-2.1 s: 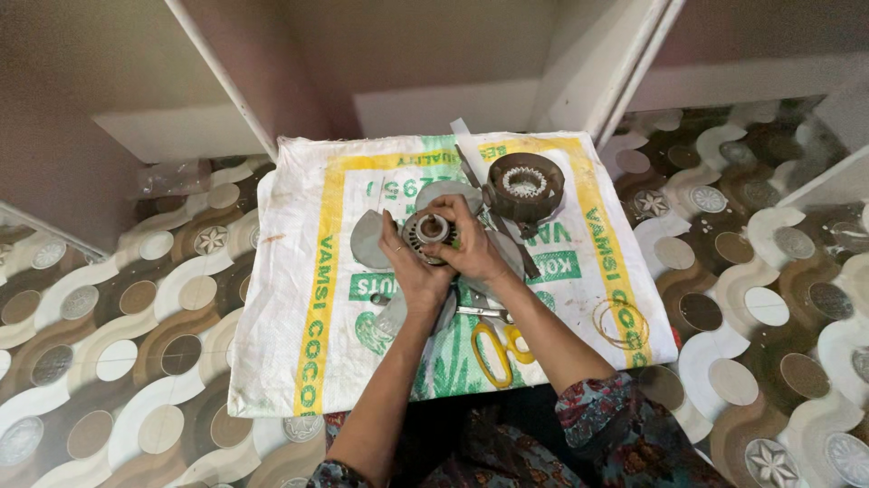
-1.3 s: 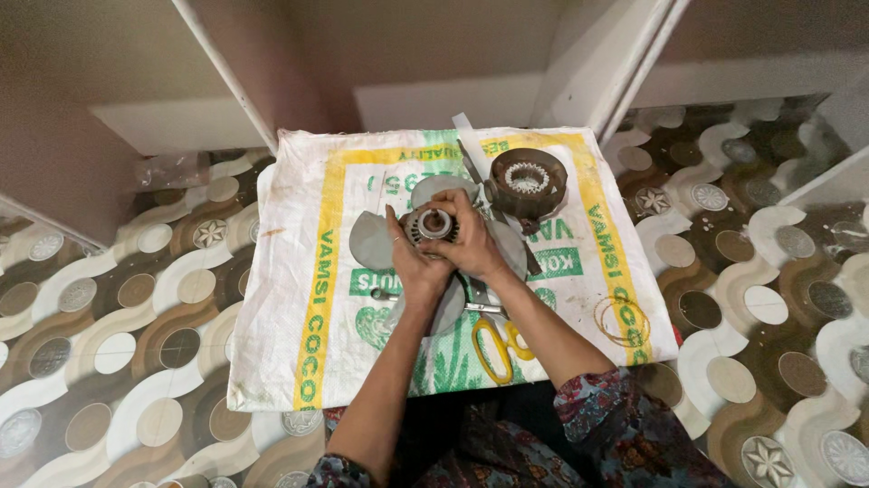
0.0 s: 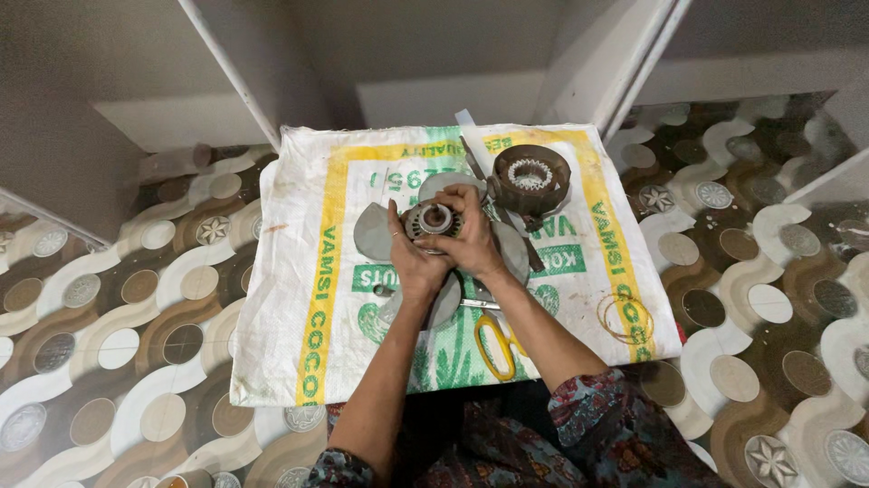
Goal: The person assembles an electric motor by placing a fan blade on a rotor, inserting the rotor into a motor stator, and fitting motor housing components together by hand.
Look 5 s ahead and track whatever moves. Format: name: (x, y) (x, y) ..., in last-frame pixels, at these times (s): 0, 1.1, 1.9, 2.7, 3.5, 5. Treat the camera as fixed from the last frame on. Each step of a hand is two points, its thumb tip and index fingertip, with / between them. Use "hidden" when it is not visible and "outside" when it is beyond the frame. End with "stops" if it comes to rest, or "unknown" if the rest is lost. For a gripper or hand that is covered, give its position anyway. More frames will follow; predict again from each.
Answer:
left hand: (453, 238)/(388, 201) (448, 230)/(380, 207) (450, 242)/(401, 192) (458, 254)/(416, 207) (457, 244)/(415, 207) (452, 252)/(410, 198)
right hand: (419, 241)/(446, 192) (419, 240)/(444, 198) (417, 249)/(435, 194) (425, 254)/(412, 211) (423, 245)/(425, 208) (479, 206)/(470, 204)

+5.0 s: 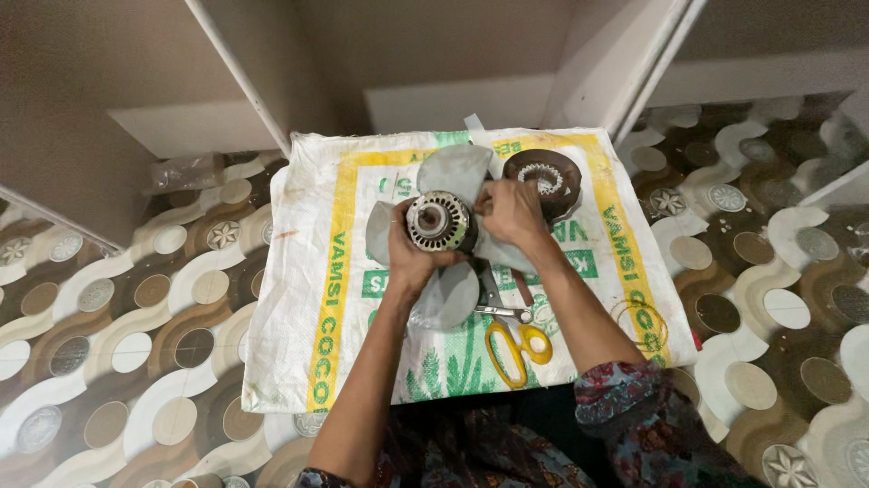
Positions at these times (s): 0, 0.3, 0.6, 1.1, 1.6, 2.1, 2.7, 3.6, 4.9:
motor rotor with grey fan blades: (441, 226) (440, 215) (439, 205) (452, 209) (451, 211) (446, 203) (453, 208) stops
left hand: (463, 257)/(420, 203) (473, 255)/(408, 193) (471, 247)/(407, 188) (469, 234)/(413, 188) (468, 250)/(422, 185) (446, 231)/(416, 188) (431, 198)/(360, 186) (421, 177)/(416, 177) (418, 178)/(409, 188)
right hand: (489, 211)/(480, 209) (485, 175)/(480, 182) (464, 156)/(465, 157) (467, 159)/(473, 150) (440, 223)/(447, 188) (440, 243)/(449, 177) (446, 243)/(473, 174) (433, 229)/(485, 172) (437, 222)/(490, 190)

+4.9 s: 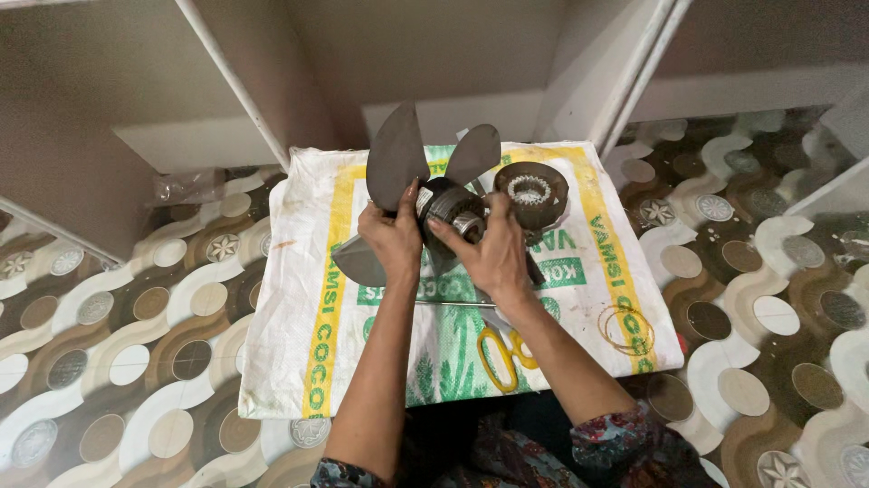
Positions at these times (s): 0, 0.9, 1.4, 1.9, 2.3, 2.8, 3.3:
right hand: (430, 228)/(482, 196) (428, 236)/(474, 178) (433, 244)/(470, 182) (437, 265)/(460, 184) (437, 261)/(456, 191) (436, 259)/(452, 193) (437, 263)/(446, 199)

